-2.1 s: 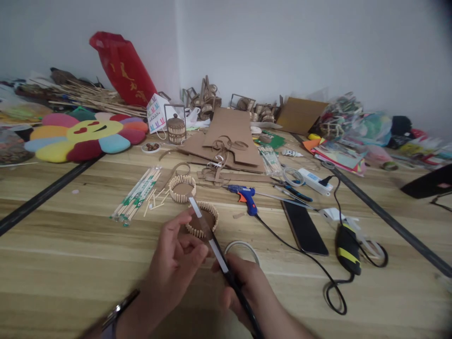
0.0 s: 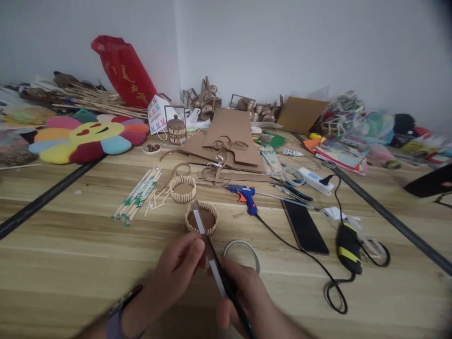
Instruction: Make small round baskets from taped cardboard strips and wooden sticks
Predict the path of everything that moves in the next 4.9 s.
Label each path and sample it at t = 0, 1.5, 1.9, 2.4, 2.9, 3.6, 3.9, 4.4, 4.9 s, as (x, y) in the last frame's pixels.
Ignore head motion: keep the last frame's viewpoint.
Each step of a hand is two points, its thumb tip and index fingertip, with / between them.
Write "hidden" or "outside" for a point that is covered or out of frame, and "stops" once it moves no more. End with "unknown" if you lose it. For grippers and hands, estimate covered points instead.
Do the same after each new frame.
taped cardboard strip: (211, 257) (208, 265) (210, 269) (210, 269) (215, 274) (210, 275) (211, 275) (215, 276) (218, 278)
left hand: (205, 239)/(201, 263) (201, 235)/(199, 254) (203, 237)/(202, 256) (203, 240)/(203, 258) (206, 244)/(205, 264) (198, 233)/(193, 252) (201, 239)/(194, 258) (205, 247)/(201, 262) (209, 248)/(207, 264)
right hand: (210, 322)/(198, 277) (215, 295)/(202, 277) (214, 296)/(203, 277) (214, 292)/(204, 275) (215, 292)/(204, 278) (213, 288)/(204, 282) (214, 293)/(205, 280) (218, 289)/(212, 283) (221, 288)/(211, 280)

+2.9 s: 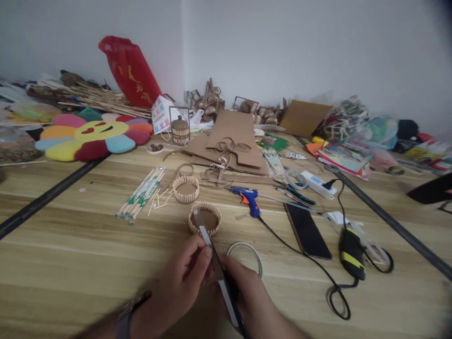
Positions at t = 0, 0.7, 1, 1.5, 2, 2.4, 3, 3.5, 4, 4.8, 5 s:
taped cardboard strip: (220, 276) (215, 277) (216, 276) (219, 277) (223, 279) (218, 276) (217, 270) (219, 271) (216, 270) (219, 265) (219, 266)
left hand: (211, 245)/(209, 266) (203, 234)/(197, 253) (206, 240)/(199, 259) (210, 248)/(206, 263) (214, 250)/(211, 265) (213, 242)/(203, 261) (212, 243)/(207, 261) (214, 248)/(211, 264) (209, 242)/(204, 258) (215, 251)/(216, 262) (216, 253)/(216, 266)
right hand: (218, 293)/(208, 279) (216, 290)/(207, 283) (217, 294)/(208, 281) (221, 291)/(215, 285) (224, 290)/(215, 282) (221, 291)/(213, 286) (221, 291)/(212, 283) (218, 286)/(214, 285) (219, 289)/(212, 279) (218, 291)/(214, 285) (217, 288)/(213, 286)

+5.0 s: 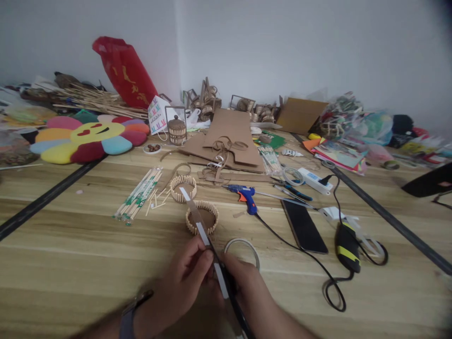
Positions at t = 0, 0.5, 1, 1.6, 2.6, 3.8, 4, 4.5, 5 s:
taped cardboard strip: (215, 263) (213, 268) (215, 270) (219, 274) (215, 271) (213, 276) (215, 277) (218, 282) (214, 279)
left hand: (213, 250)/(213, 263) (200, 237)/(197, 254) (205, 244)/(202, 261) (210, 251)/(209, 265) (204, 245)/(200, 264) (203, 240)/(197, 257) (204, 244)/(202, 261) (208, 248)/(207, 263) (199, 235)/(196, 252)
right hand: (214, 285)/(210, 282) (214, 292)/(214, 287) (212, 292)/(209, 288) (212, 286)/(208, 279) (212, 290)/(213, 287) (214, 289)/(212, 282) (214, 289)/(214, 286) (213, 285)/(209, 281) (211, 294)/(210, 290)

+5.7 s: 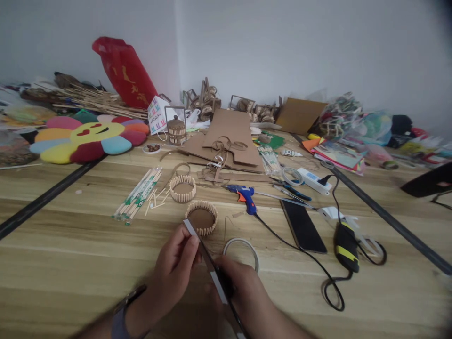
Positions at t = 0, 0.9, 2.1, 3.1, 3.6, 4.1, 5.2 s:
taped cardboard strip: (217, 282) (220, 292) (220, 299) (228, 322) (228, 328) (233, 287) (267, 267)
black-handled scissors: (224, 283) (226, 283) (225, 282) (257, 223) (264, 226) stops
left hand: (199, 234)/(197, 252) (207, 243)/(206, 255) (205, 245)/(201, 262) (209, 242)/(201, 253) (207, 244)/(201, 254) (212, 243)/(204, 250) (222, 253)/(212, 263)
right hand: (210, 290)/(209, 283) (209, 282)/(212, 284) (211, 284)/(211, 280) (261, 228)/(257, 215) unknown

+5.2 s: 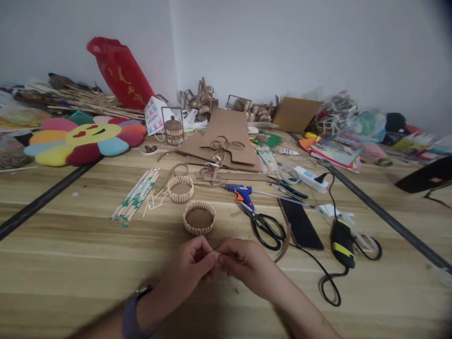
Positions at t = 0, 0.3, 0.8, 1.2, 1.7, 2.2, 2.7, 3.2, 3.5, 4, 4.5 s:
taped cardboard strip: (265, 265) (270, 264) (271, 264) (274, 267) (274, 267) (274, 266) (273, 266) (271, 272) (271, 276) (269, 270) (267, 268)
left hand: (219, 252)/(210, 263) (217, 251)/(214, 262) (217, 255)/(213, 261) (221, 258)/(215, 263) (222, 259)/(215, 265) (223, 261)/(214, 265) (223, 258)/(214, 264) (217, 254)/(210, 257) (218, 258)/(210, 263) (214, 259)/(210, 264) (214, 258)/(210, 264)
right hand: (219, 257)/(220, 270) (222, 260)/(226, 270) (220, 258)/(221, 270) (222, 259)/(224, 269) (222, 259)/(225, 269) (222, 260)/(225, 271) (216, 256)/(223, 268) (224, 254)/(217, 255) (223, 253)/(217, 257) (223, 252)/(219, 264) (224, 253)/(218, 263)

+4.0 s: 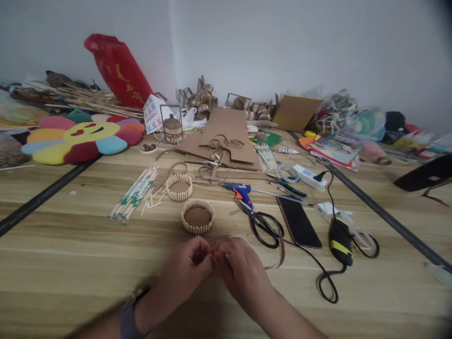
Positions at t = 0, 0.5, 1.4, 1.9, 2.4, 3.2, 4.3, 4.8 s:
taped cardboard strip: (267, 267) (265, 266) (260, 254) (259, 251) (222, 239) (237, 243) (216, 248) (215, 248)
white tape backing piece: hidden hidden hidden hidden (226, 235) (235, 220) stops
left hand: (212, 256)/(208, 262) (212, 256)/(209, 261) (213, 259)/(210, 263) (212, 258)/(211, 263) (204, 244)/(202, 249) (200, 236)/(199, 237) (212, 249)/(214, 252) (211, 250)/(211, 256)
right hand: (222, 250)/(217, 262) (223, 251)/(216, 261) (224, 251)/(222, 253) (222, 251)/(220, 252) (236, 228)/(240, 229) (243, 221)/(238, 222) (221, 254)/(219, 270) (220, 250)/(217, 257)

